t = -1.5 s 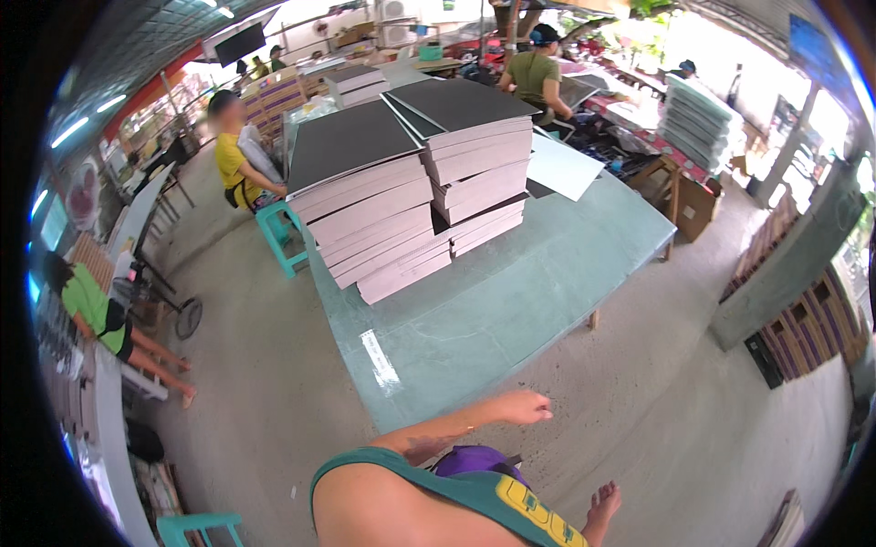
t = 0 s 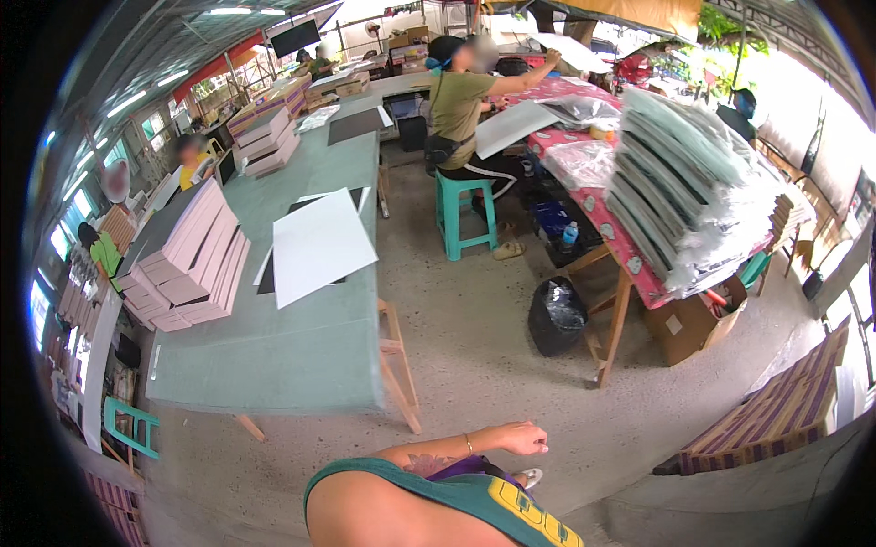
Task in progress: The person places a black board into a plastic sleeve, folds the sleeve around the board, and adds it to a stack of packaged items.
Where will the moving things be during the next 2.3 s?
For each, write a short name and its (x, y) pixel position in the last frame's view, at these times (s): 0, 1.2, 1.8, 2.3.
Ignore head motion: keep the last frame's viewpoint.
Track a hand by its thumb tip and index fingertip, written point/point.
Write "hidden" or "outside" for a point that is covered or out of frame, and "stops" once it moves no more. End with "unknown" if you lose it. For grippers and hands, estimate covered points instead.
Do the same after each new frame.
left hand: (548, 452)/(542, 449) (787, 343)/(782, 345) (795, 278)/(791, 280) (813, 273)/(809, 275)
right hand: (576, 521)/(567, 519) (745, 382)/(740, 383) (776, 338)/(771, 341) (794, 317)/(790, 320)

